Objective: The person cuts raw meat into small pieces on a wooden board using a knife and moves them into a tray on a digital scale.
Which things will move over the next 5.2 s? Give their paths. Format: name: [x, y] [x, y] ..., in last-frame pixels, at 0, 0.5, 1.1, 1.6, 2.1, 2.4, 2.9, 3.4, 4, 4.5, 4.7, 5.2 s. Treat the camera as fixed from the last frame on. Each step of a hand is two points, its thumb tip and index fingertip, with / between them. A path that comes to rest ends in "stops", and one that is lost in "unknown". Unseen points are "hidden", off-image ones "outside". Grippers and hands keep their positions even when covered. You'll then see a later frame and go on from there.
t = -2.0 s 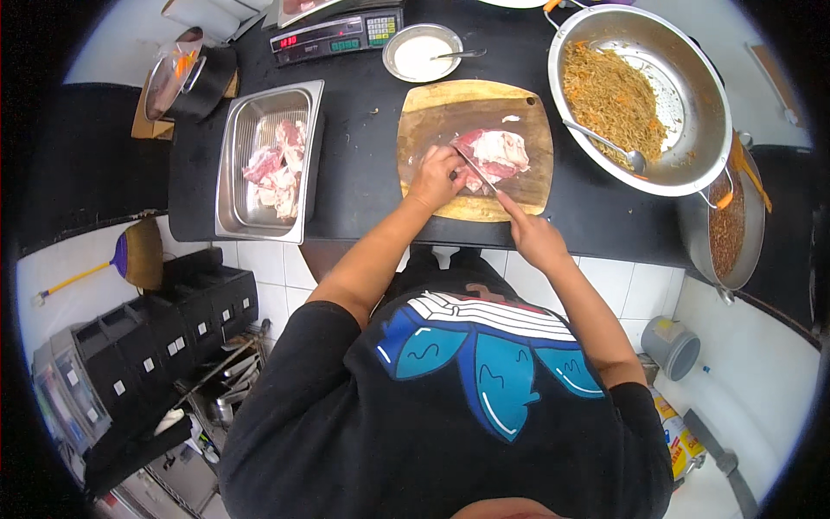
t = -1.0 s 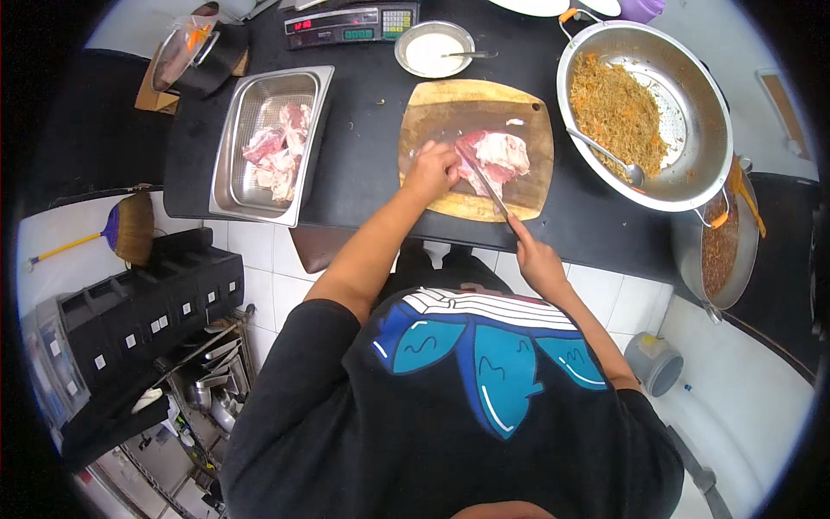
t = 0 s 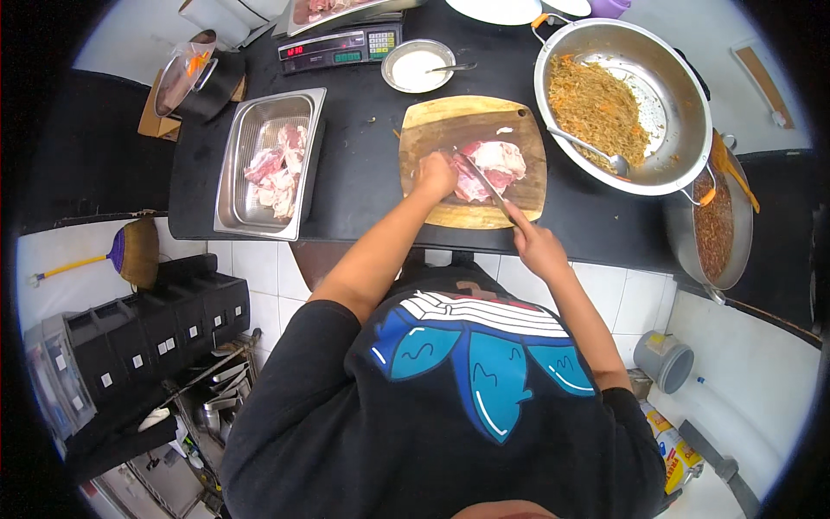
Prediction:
kitchen knife with black handle: [492, 189] [477, 179] [490, 189] [481, 216] [470, 178] [479, 214] [463, 225] [449, 179] [535, 198] [540, 215] [517, 209] [496, 220]
thin strip of raw meat: hidden hidden [451, 193] [465, 193] [467, 194] [463, 185] [458, 191] [462, 189] [481, 183] [403, 50] hidden hidden
left hand: [453, 168]/[449, 166] [455, 172]/[455, 171] [429, 184]/[420, 189] [465, 200]/[462, 187] [463, 198]/[462, 196] [462, 188]/[457, 183] [446, 199]/[445, 192] [450, 206]/[451, 198] [482, 200]/[483, 192] [416, 59]/[422, 64] [451, 147]/[456, 140] [440, 207]/[437, 195]
right hand: [518, 233]/[508, 204] [503, 211]/[488, 187] [519, 229]/[506, 201] [499, 266]/[497, 232] [479, 225]/[477, 192] [492, 263]/[491, 229] [476, 272]/[476, 236] [459, 223]/[458, 190] [532, 243]/[544, 209] [536, 258]/[551, 226] [521, 253]/[530, 220] [512, 267]/[512, 234]

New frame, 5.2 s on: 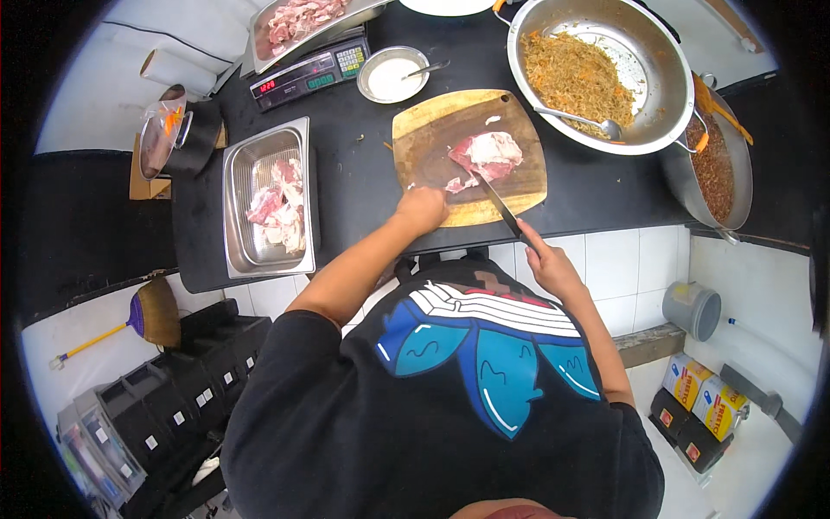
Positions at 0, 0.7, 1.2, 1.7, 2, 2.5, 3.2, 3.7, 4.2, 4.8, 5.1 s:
kitchen knife with black handle: [503, 210] [468, 196] [480, 206] [507, 218] [541, 215] [536, 220] [499, 195] [482, 203] [427, 170] [454, 198] [443, 200]
large chunk of raw meat: [488, 154] [488, 154] [488, 154] [488, 154] [495, 161] [511, 128] [466, 147] stops
small pale piece of raw meat: [456, 186] [455, 191] [327, 75] hidden hidden hidden hidden hidden hidden hidden hidden
fatty meat trimming: hidden hidden hidden hidden hidden hidden hidden [438, 189] [430, 186] [421, 182] [419, 178]
left hand: [446, 208]/[439, 197] [451, 201]/[448, 200] [337, 65]/[331, 69] [354, 26]/[351, 13] [496, 155]/[510, 133] [491, 118]/[486, 111] [455, 182]/[446, 176] [433, 190]/[433, 186] [455, 218]/[451, 210] [419, 191]/[413, 182] [413, 191]/[409, 183]
right hand: [528, 252]/[522, 220] [493, 234]/[482, 205] [506, 243]/[496, 212] [521, 266]/[522, 233] [544, 265]/[553, 233] [542, 267]/[551, 235] [521, 237]/[517, 205] [511, 237]/[497, 209] [461, 202]/[443, 177] [489, 231]/[472, 203] [480, 232]/[462, 204]

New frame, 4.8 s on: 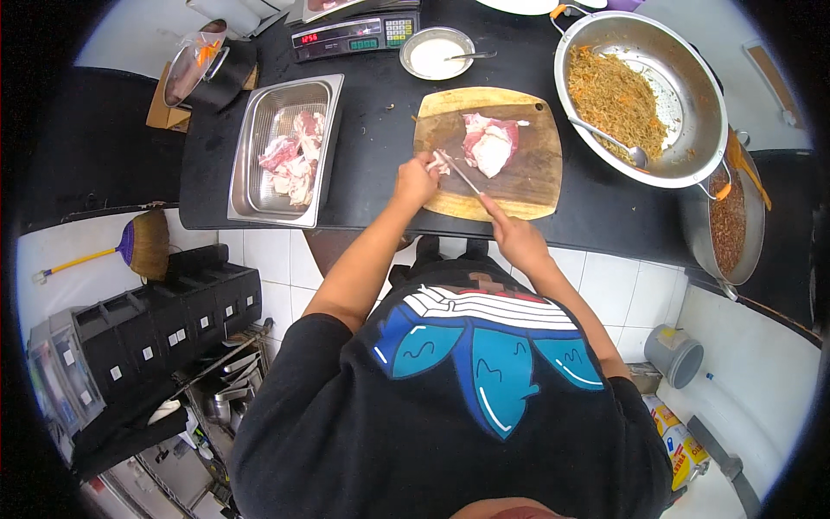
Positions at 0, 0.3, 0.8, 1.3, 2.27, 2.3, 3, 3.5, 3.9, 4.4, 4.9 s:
kitchen knife with black handle: [469, 186] [459, 186] [463, 188] [448, 154] [533, 219] [528, 217] [544, 211] [533, 190] [504, 197] [491, 155] [491, 154]
large chunk of raw meat: [490, 144] [490, 144] [490, 144] [490, 144] [490, 144] [490, 144] [505, 153] [487, 172] [495, 173] [490, 163] [490, 158]
left hand: [436, 172]/[432, 162] [430, 171]/[428, 162] [436, 170]/[435, 165] [437, 176]/[431, 172] [446, 22]/[449, 13] [458, 57]/[463, 48] [500, 148]/[492, 138] [455, 156]/[456, 138] [481, 166]/[482, 154] stops
right hand: [497, 227]/[487, 195] [488, 225]/[476, 194] [487, 226]/[474, 195] [473, 190]/[463, 159] [526, 269]/[540, 237] [524, 269]/[538, 238] [539, 257]/[552, 224] [535, 239]/[543, 206] [508, 249]/[514, 212] [502, 201]/[501, 169] [502, 201]/[499, 169]

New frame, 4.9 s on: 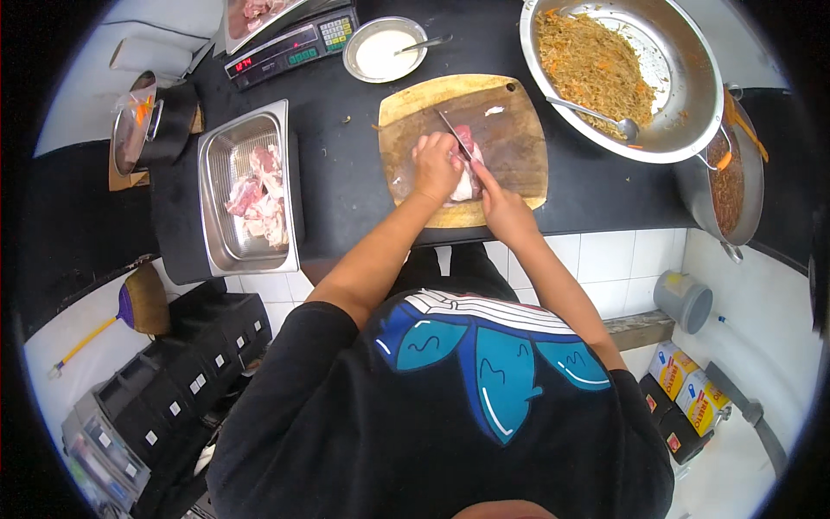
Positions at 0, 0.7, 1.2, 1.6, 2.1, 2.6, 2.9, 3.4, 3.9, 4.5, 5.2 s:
kitchen knife with black handle: [464, 148] [500, 205] [483, 189] [479, 180] [475, 168] [499, 208] [509, 219] [553, 224] [529, 180] [531, 177] [528, 169]
large chunk of raw meat: [464, 169] [471, 180] [475, 181] [466, 178] [458, 171] [436, 169] [447, 168] stops
thick red slice of raw meat: hidden hidden hidden hidden [475, 153] [475, 153] [475, 153] [506, 143] [507, 143] stops
left hand: [453, 160]/[453, 152] [454, 160]/[451, 151] [456, 166]/[449, 158] [457, 159]/[453, 150] [444, 148]/[440, 140] [412, 128]/[409, 128] [451, 152]/[462, 123] [493, 153]/[493, 132] [503, 151]/[498, 141] [511, 148]/[507, 144] [507, 149]/[511, 143]
right hand: [485, 196]/[476, 164] [518, 259]/[517, 224] [498, 234]/[495, 199] [498, 229]/[491, 194] [494, 208]/[486, 175] [527, 267]/[521, 235] [532, 277]/[529, 243] [555, 276]/[567, 242] [538, 227]/[540, 194] [546, 224]/[543, 192] [547, 212]/[539, 178]

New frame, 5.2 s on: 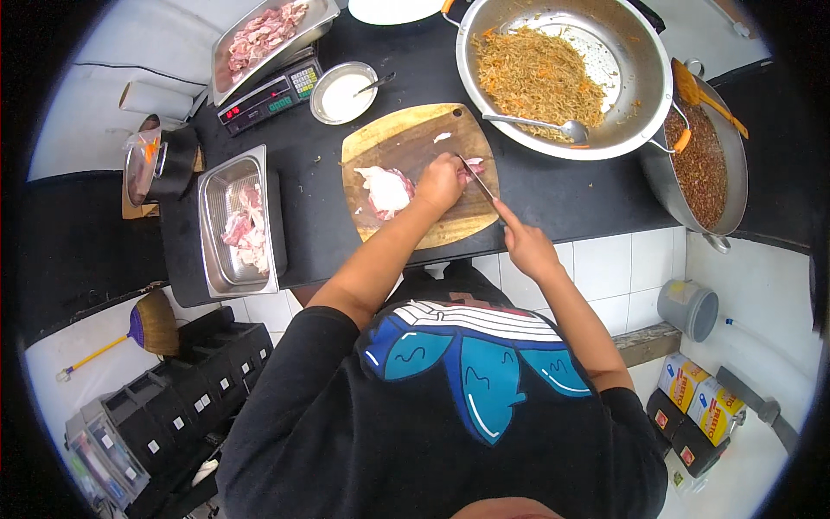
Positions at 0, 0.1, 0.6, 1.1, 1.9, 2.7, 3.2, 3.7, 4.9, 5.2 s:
kitchen knife with black handle: [485, 189] [480, 184] [481, 185] [474, 172] [463, 174] [451, 157] [459, 166] [529, 211] [457, 220] [458, 227]
large chunk of raw meat: [386, 191] [386, 191] [386, 191] [386, 191] [386, 191] [386, 191] [386, 191] [386, 191] [415, 193] [406, 191]
left hand: [466, 172]/[470, 167] [468, 173]/[472, 169] [464, 170]/[459, 169] [447, 175]/[445, 165] [456, 181]/[455, 177] [459, 187]/[458, 179] [428, 148]/[424, 140] [460, 184]/[466, 181] [418, 192]/[405, 173] [393, 187]/[381, 171]
right hand: [507, 230]/[496, 197] [502, 227]/[492, 195] [500, 230]/[490, 198] [498, 216]/[486, 184] [486, 215]/[476, 184] [473, 203]/[464, 172] [478, 202]/[472, 169] [535, 262]/[543, 226] [475, 269]/[476, 232] [471, 270]/[472, 235]

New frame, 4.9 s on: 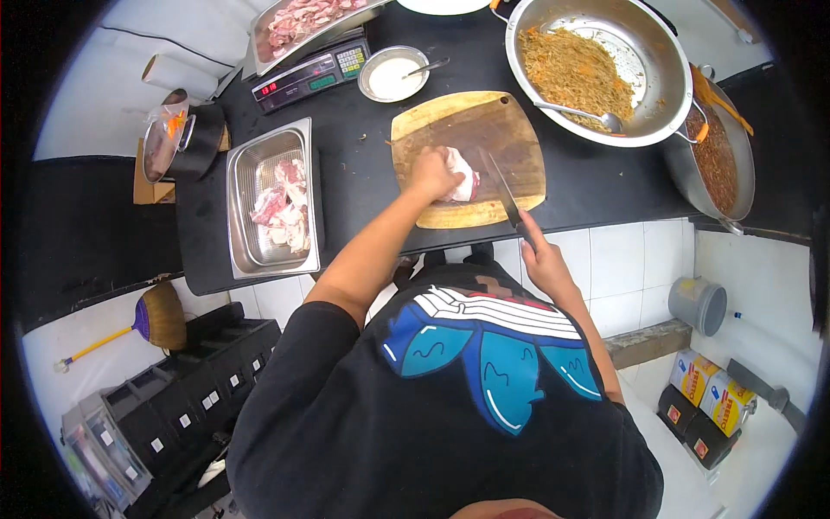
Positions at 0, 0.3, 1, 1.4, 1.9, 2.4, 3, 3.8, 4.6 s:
kitchen knife with black handle: [506, 199] [505, 206] [488, 210] [490, 211] [513, 209] [476, 201] [468, 184] [490, 218] [476, 199]
left hand: [459, 176]/[444, 157] [434, 170]/[421, 155] [442, 196]/[443, 190] [449, 209]/[449, 190] [461, 175]/[464, 156] [453, 172]/[446, 161] [453, 172]/[447, 164] [451, 166]/[447, 158] [444, 176]/[443, 167]
right hand: [523, 246]/[524, 210] [519, 248]/[519, 214] [505, 254]/[504, 222] [510, 255]/[506, 223] [525, 252]/[526, 222] [496, 255]/[490, 220] [490, 230]/[483, 195] [516, 278]/[510, 244] [491, 242]/[489, 208]

